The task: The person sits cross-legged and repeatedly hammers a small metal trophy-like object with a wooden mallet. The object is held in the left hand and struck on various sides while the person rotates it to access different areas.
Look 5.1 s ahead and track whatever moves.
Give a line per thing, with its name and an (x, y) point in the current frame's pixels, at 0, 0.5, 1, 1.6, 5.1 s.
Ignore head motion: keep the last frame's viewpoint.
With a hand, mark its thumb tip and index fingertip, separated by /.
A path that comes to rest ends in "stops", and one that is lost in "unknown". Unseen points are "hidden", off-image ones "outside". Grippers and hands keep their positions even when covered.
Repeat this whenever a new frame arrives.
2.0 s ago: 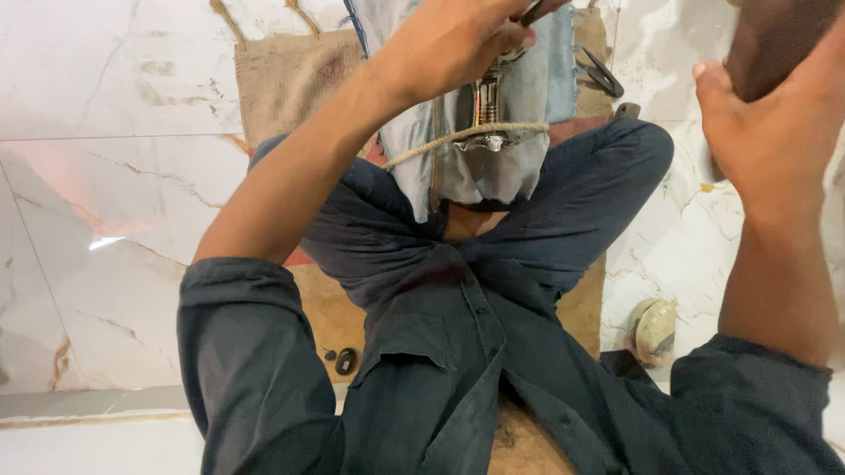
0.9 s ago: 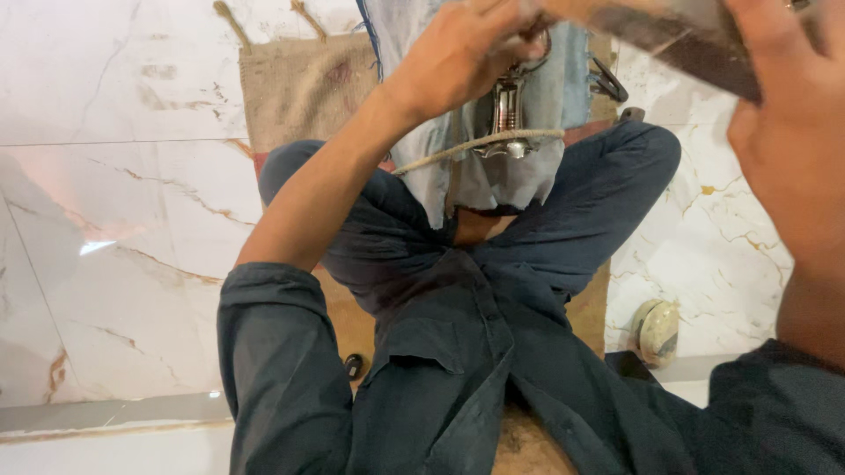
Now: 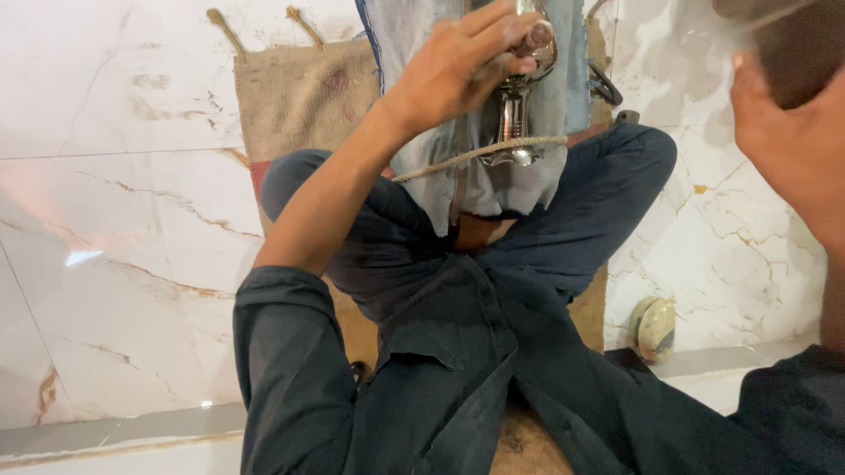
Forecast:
wooden mallet stick: (799, 46) (832, 62) (674, 41) (652, 114) (623, 172)
small metal chisel: (532, 41) (522, 27) (484, 47) (462, 17) hidden
shiny engraved metal vase: (516, 82) (516, 82) (516, 82) (516, 82) (525, 120)
left hand: (525, 67)/(535, 25) (517, 57)/(527, 32) (503, 74)/(496, 50) (476, 22)/(483, 1) (582, 39)/(572, 35)
right hand: (755, 100)/(769, 26) (768, 99)/(779, 60) (677, 56)/outside (575, 174)/(628, 118) (575, 219)/(593, 179)

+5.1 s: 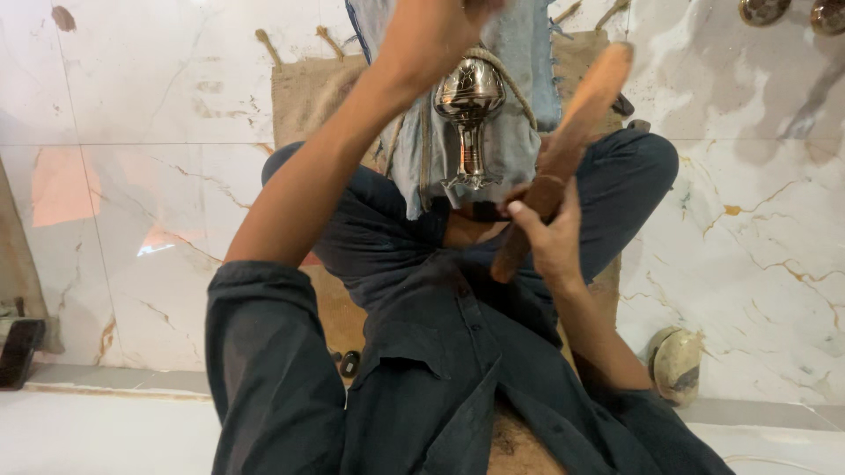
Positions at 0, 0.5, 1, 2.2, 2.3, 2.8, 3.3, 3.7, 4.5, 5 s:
wooden mallet stick: (564, 158) (688, 105) (708, 85) (683, 89) (628, 94) (717, 40) (629, 68) (655, 46) (709, 71) (488, 53)
small metal chisel: hidden (539, 65) (526, 71) (495, 81) (489, 69) (488, 61) (459, 56) (458, 63) (436, 66) (409, 82)
left hand: (502, 25)/(494, 22) (518, 90)/(555, 39) (511, 95)/(536, 49) (489, 102)/(500, 67) (484, 97)/(494, 61) (478, 91)/(492, 45) (467, 90)/(463, 56) (455, 93)/(463, 51) (436, 92)/(438, 58) (431, 102)/(421, 78)
right hand: (514, 204)/(538, 166) (634, 161)/(720, 114) (654, 145)/(708, 69) (669, 136)/(681, 59) (684, 145)/(682, 77) (666, 124)/(711, 43) (698, 136)/(712, 56) (666, 112)/(690, 25) (629, 123)/(654, 92) (590, 87)/(493, 3)

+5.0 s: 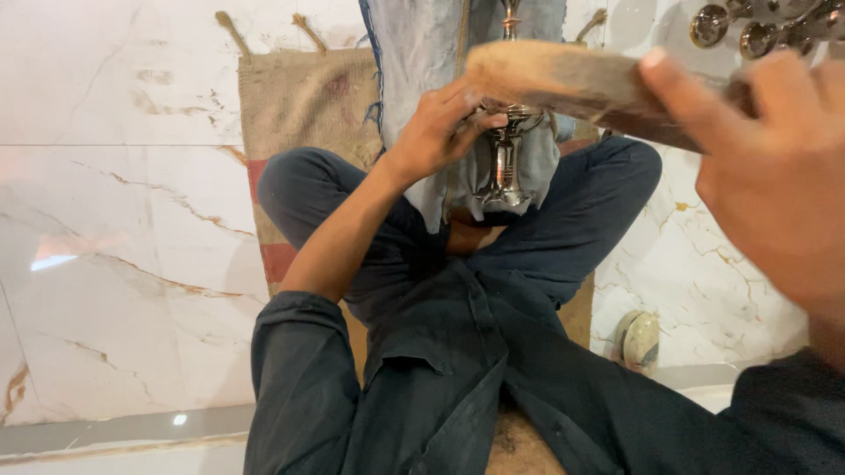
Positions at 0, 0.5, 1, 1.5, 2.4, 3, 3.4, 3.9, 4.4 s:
wooden mallet stick: (627, 95) (608, 195) (581, 178) (700, 107) (762, 108) (776, 76) (753, 93) (770, 63) (633, 94)
small metal chisel: (483, 103) (466, 157) (516, 93) (591, 74) (563, 65) (557, 77) (533, 83) (538, 74) (499, 90)
left hand: (502, 123)/(501, 101) (482, 149)/(463, 141) (547, 108)/(539, 71) (568, 102)/(611, 52) (553, 95)/(580, 55) (543, 101)/(567, 62) (533, 104)/(549, 66) (526, 103)/(553, 55) (506, 111)/(509, 82)
right hand: (722, 134)/(666, 56) (542, 223)/(602, 180) (543, 208)/(577, 161) (650, 167)/(735, 116) (716, 160)/(798, 110) (723, 139)/(783, 76) (725, 151)/(778, 95) (714, 130)/(763, 62) (699, 145)/(722, 59)

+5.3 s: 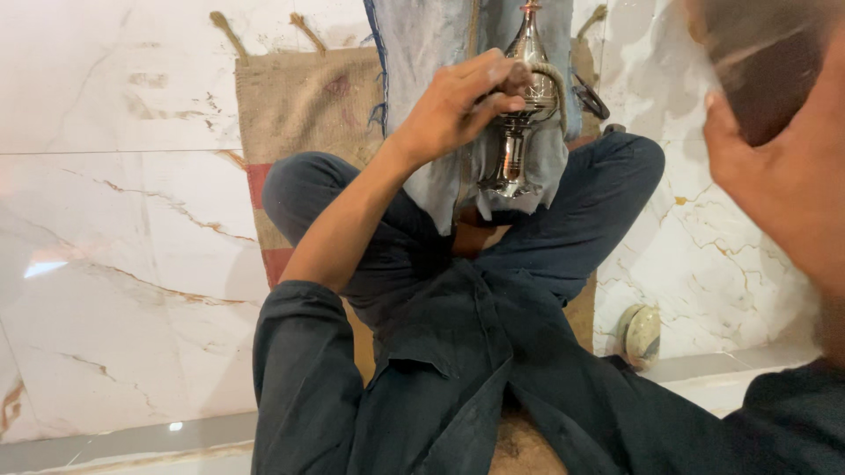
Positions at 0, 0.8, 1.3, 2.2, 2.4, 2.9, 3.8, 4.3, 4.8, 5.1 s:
wooden mallet stick: (766, 53) (594, 193) (593, 176) (775, 171) (764, 141) (749, 86) (715, 79) (729, 78) (694, 77) (782, 46)
small metal chisel: (511, 82) (484, 132) (588, 150) (598, 55) (609, 64) (615, 62) (598, 61) (566, 75) (567, 68) (542, 63)
left hand: (520, 106)/(524, 73) (510, 140)/(486, 120) (606, 161)/(601, 134) (583, 89)/(608, 28) (589, 91)/(617, 49) (591, 92)/(623, 47) (581, 92)/(612, 45) (560, 98)/(578, 60) (565, 92)/(586, 52) (547, 96)/(549, 63)
right hand: (720, 122)/(739, 39) (536, 220)/(595, 175) (567, 199)/(583, 154) (673, 165)/(731, 133) (679, 162)/(766, 112) (734, 138)/(828, 65) (733, 130)/(826, 74) (763, 148)/(811, 75) (747, 121)/(821, 61) (755, 132)/(764, 48)

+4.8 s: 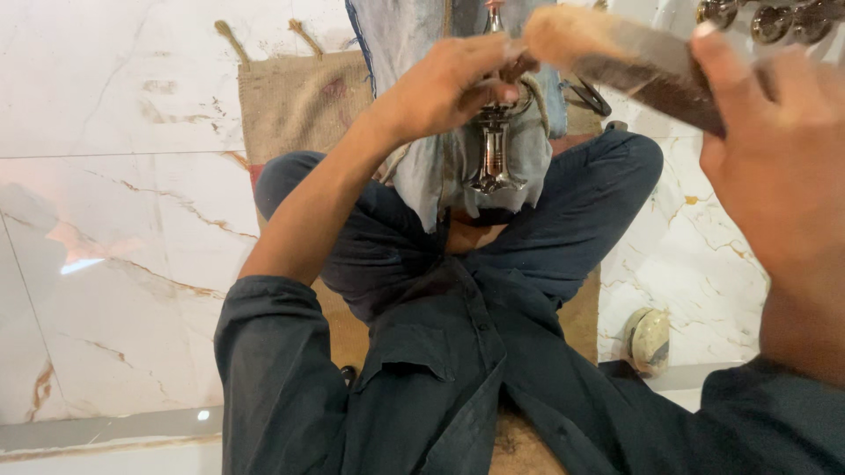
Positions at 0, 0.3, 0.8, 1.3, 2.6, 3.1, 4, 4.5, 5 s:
wooden mallet stick: (654, 73) (727, 39) (628, 65) (686, 31) (612, 118) (553, 117) (625, 93) (577, 107) (623, 60)
small metal chisel: (518, 67) (495, 63) (478, 65) (470, 66) (472, 104) (496, 157) (495, 31) (562, 89) outside
shiny engraved metal vase: (495, 113) (495, 113) (495, 113) (495, 113) (495, 113) (495, 109) (499, 53) stops
beige rope loop: (532, 87) (532, 87) (532, 87) (532, 87) (494, 84) (422, 147) (504, 118) (475, 129) (475, 129)
left hand: (519, 92)/(533, 51) (503, 96)/(500, 63) (498, 90)/(500, 52) (484, 95)/(474, 50) (470, 125)/(471, 85) (520, 152)/(504, 142) (537, 50)/(515, 6) (562, 90)/(583, 61) (555, 12)/outside
right hand: (712, 117)/(775, 53) (711, 128)/(705, 42) (718, 140)/(718, 65) (687, 118)/(694, 26) (556, 168)/(593, 119) (518, 170)/(549, 112) (578, 141)/(609, 91) (553, 122)/(560, 92) (608, 130)/(658, 58)

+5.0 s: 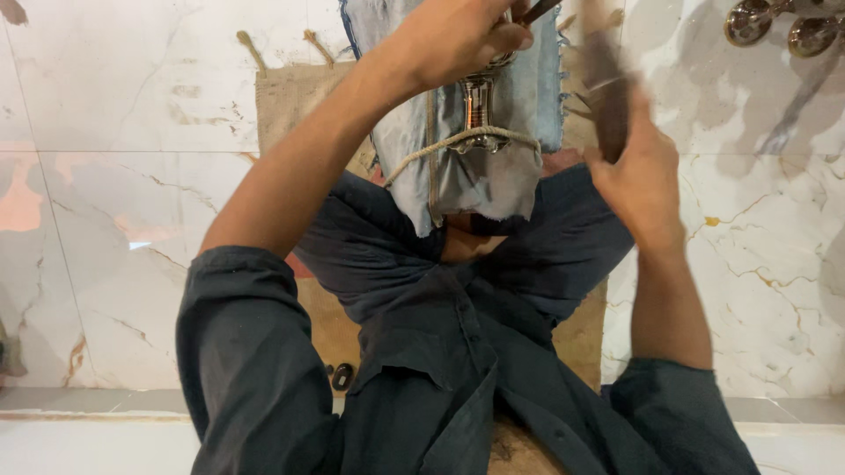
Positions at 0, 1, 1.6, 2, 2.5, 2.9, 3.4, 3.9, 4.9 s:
wooden mallet stick: (605, 79) (672, 48) (719, 27) (717, 24) (630, 3) (660, 14) outside outside (528, 33)
small metal chisel: (536, 11) (512, 23) (498, 19) (481, 3) (473, 4) (446, 6) (444, 5) (413, 4) (380, 4)
left hand: (525, 33)/(516, 17) (506, 35)/(507, 23) (492, 39)/(496, 21) (485, 34)/(484, 5) (473, 42)/(475, 4) (460, 37)/(462, 3) (452, 38)/outside (440, 30)/outside (398, 5)/(388, 4)
right hand: (590, 150)/(638, 78) (703, 114)/(763, 41) (696, 91)/(741, 17) (709, 102)/(758, 26) (695, 76)/outside (663, 74)/outside (614, 51)/outside (678, 81)/(743, 16) (626, 110)/(589, 7)

